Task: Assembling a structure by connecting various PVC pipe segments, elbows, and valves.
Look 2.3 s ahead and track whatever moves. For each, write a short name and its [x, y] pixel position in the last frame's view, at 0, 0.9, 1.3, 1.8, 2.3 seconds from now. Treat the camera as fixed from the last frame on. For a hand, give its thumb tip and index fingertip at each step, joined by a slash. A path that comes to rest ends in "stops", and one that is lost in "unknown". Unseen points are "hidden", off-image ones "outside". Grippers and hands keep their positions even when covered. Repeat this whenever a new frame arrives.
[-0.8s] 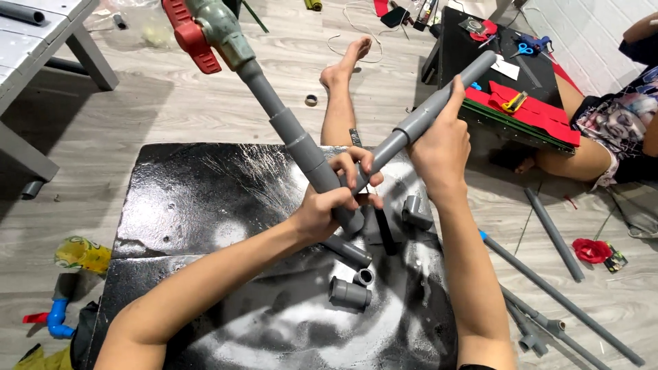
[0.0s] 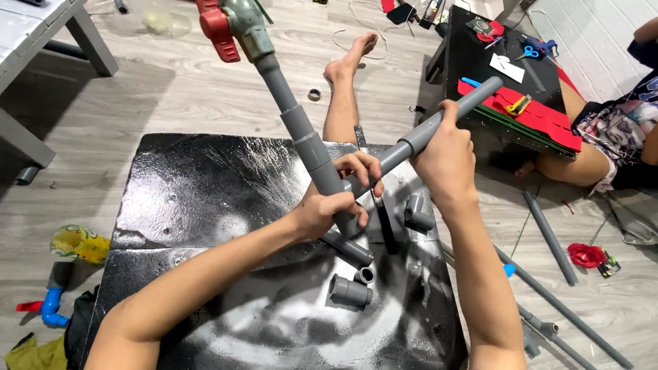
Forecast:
gray PVC pipe assembly with valves: [391, 159] [387, 169] [380, 166] [394, 178] [383, 196]
left hand: [357, 206]/[359, 185] [349, 202]/[343, 194] [336, 194]/[335, 181] [319, 197]/[322, 174] [307, 206]/[313, 189]
right hand: [421, 154]/[441, 109] [427, 161]/[426, 155] [414, 138]/[409, 137] [460, 151]/[524, 135] [432, 198]/[456, 111]

